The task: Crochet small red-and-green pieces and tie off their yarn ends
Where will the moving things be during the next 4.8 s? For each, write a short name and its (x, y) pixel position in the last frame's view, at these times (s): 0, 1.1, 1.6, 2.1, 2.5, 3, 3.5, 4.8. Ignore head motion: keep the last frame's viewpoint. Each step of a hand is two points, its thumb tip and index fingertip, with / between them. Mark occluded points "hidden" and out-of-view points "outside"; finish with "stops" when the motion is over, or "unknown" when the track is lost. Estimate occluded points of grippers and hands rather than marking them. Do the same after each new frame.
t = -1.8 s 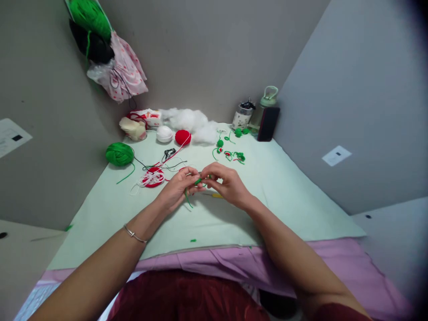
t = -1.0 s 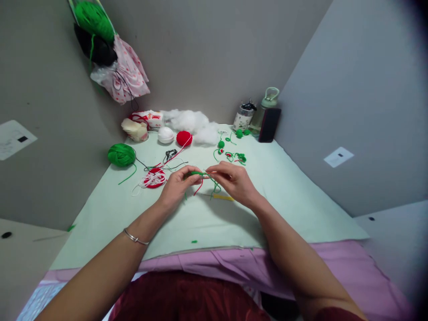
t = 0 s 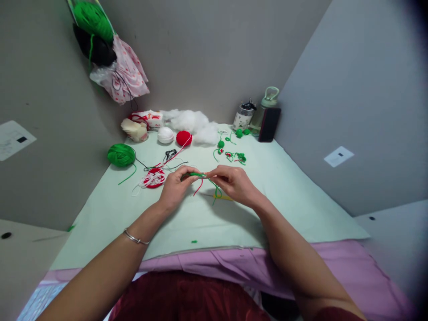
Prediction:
small green-and-red crochet piece: (197, 175) (198, 177) (197, 175) (201, 179) (204, 183) (209, 191) (210, 192) (188, 168)
thin metal yarn needle: (205, 174) (204, 176) (205, 174) (207, 173) (208, 172) (217, 164) (236, 155) hidden
green yarn tail: (217, 191) (208, 192) (210, 188) (207, 193) (209, 193) (216, 183) (224, 175) (198, 170)
left hand: (199, 176)/(201, 174) (204, 178)/(203, 175) (202, 176)/(202, 175) (207, 183)/(206, 185) (209, 185)/(206, 191) (216, 195)/(211, 200) (214, 194)/(213, 200) (189, 166)/(190, 160)
right hand: (212, 178)/(205, 179) (203, 178)/(206, 180) (204, 178)/(205, 181) (205, 179)/(204, 180) (208, 169)/(209, 174) (215, 161)/(217, 166) (242, 149)/(243, 151) (216, 181)/(210, 182)

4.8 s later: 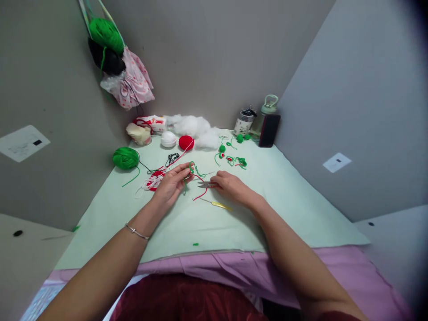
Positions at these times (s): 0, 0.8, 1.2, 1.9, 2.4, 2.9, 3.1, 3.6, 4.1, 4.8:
small green-and-red crochet piece: (191, 171) (197, 175) (198, 176) (198, 176) (195, 177) (183, 177) (181, 185) hidden hidden hidden
orange thread snips: (211, 185) (211, 177) (211, 177) (210, 178) (215, 174) (223, 184) stops
green yarn tail: (199, 174) (199, 168) (200, 169) (201, 169) (197, 187) (198, 185) (198, 185) (205, 172) (221, 168) (242, 162)
left hand: (191, 169)/(192, 163) (200, 177)/(198, 166) (201, 179)/(200, 167) (201, 179)/(199, 166) (200, 177)/(199, 167) (187, 166)/(185, 163) (190, 170)/(189, 166) (204, 180)/(207, 183) (207, 186)/(206, 188) (207, 186)/(209, 183)
right hand: (217, 185)/(211, 185) (209, 179)/(207, 184) (208, 179)/(207, 185) (208, 179)/(207, 185) (214, 177)/(213, 183) (211, 173)/(207, 174) (211, 172)/(209, 175) (214, 162)/(214, 164) (242, 143)/(244, 148) (239, 153)/(243, 157)

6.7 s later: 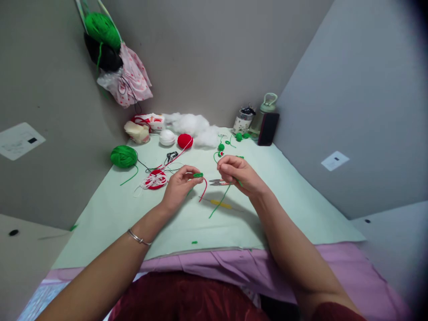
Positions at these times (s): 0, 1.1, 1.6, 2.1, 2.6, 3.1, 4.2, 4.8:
small green-and-red crochet piece: (198, 176) (200, 175) (200, 177) (199, 177) (202, 180) (202, 180) (202, 180) (204, 184)
thin metal yarn needle: (218, 165) (208, 173) (208, 175) (208, 176) (208, 179) (208, 179) (208, 179) hidden
left hand: (203, 179)/(198, 174) (203, 178)/(201, 176) (203, 179)/(202, 177) (203, 179)/(202, 177) (204, 182)/(205, 180) (205, 181)/(205, 179) (206, 181)/(204, 180) (207, 186)/(206, 184)
right hand: (219, 166)/(218, 170) (209, 173)/(208, 174) (211, 174)/(207, 177) (211, 174)/(208, 178) (210, 178)/(207, 180) (209, 179)/(209, 180) (214, 181)/(205, 179) (214, 183)/(207, 185)

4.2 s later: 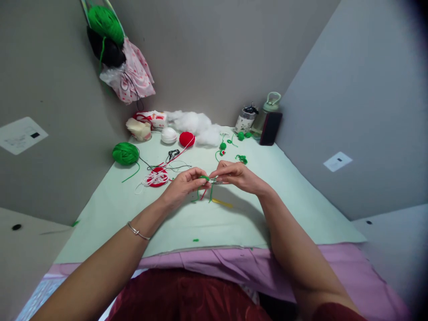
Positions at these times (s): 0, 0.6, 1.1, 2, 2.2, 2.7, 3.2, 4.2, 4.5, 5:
small green-and-red crochet piece: (205, 178) (207, 182) (204, 177) (198, 174) (196, 171) (195, 170) (195, 170) (202, 178) (202, 175) (205, 174)
thin metal yarn needle: (211, 177) hidden hidden hidden (213, 180) (216, 176) (219, 173) hidden hidden hidden
left hand: (208, 180)/(207, 178) (210, 184)/(209, 182) (208, 178)/(205, 176) (204, 176)/(199, 174) (202, 173)/(198, 171) (201, 172)/(196, 170) (199, 171)/(192, 166) (206, 180)/(201, 178) (206, 178)/(203, 174) (204, 175)/(203, 175)
right hand: (217, 179)/(208, 178) (217, 182)/(210, 183) (208, 175)/(207, 173) (206, 177)/(207, 181) (219, 184)/(220, 188) (249, 194)/(247, 197) (227, 176)/(216, 172) (206, 179)/(202, 177) (208, 177)/(203, 177) (204, 178)/(206, 174)

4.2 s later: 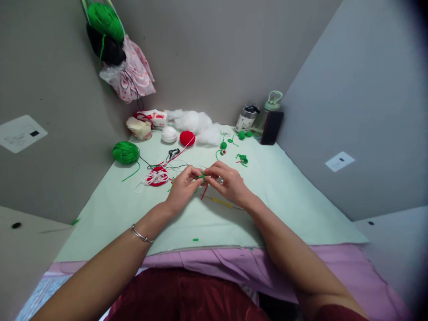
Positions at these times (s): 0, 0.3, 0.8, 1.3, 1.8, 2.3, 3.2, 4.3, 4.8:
thin metal yarn needle: hidden hidden hidden hidden (213, 168) (212, 171) (211, 175) stops
right hand: (207, 178)/(202, 177) (208, 177)/(203, 177) (204, 177)/(206, 173) (210, 172)/(207, 172) (218, 167)/(213, 170) (218, 168)/(212, 170) (217, 172)/(211, 174) stops

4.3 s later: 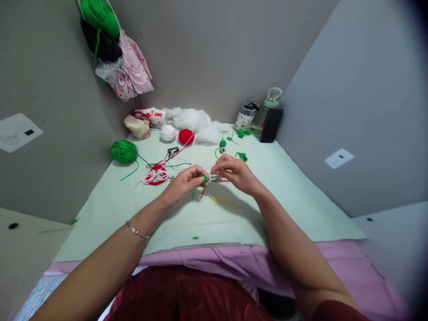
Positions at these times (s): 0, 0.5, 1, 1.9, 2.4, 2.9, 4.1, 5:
thin metal yarn needle: (211, 174) (211, 175) (210, 175) (197, 169) (233, 154) (231, 161) (214, 178) (215, 171)
left hand: (207, 178)/(208, 179) (208, 178)/(208, 178) (207, 179)/(207, 177) (206, 181)/(196, 179) (210, 188)/(203, 184) (210, 185)/(209, 182) (211, 186)/(211, 183) (210, 183)/(205, 180)
right hand: (216, 171)/(211, 174) (213, 172)/(211, 175) (210, 175)/(210, 176) (205, 176)/(201, 178) (241, 143)/(242, 149) (234, 156)/(233, 158) (216, 179)/(215, 180) (208, 180)/(204, 180)

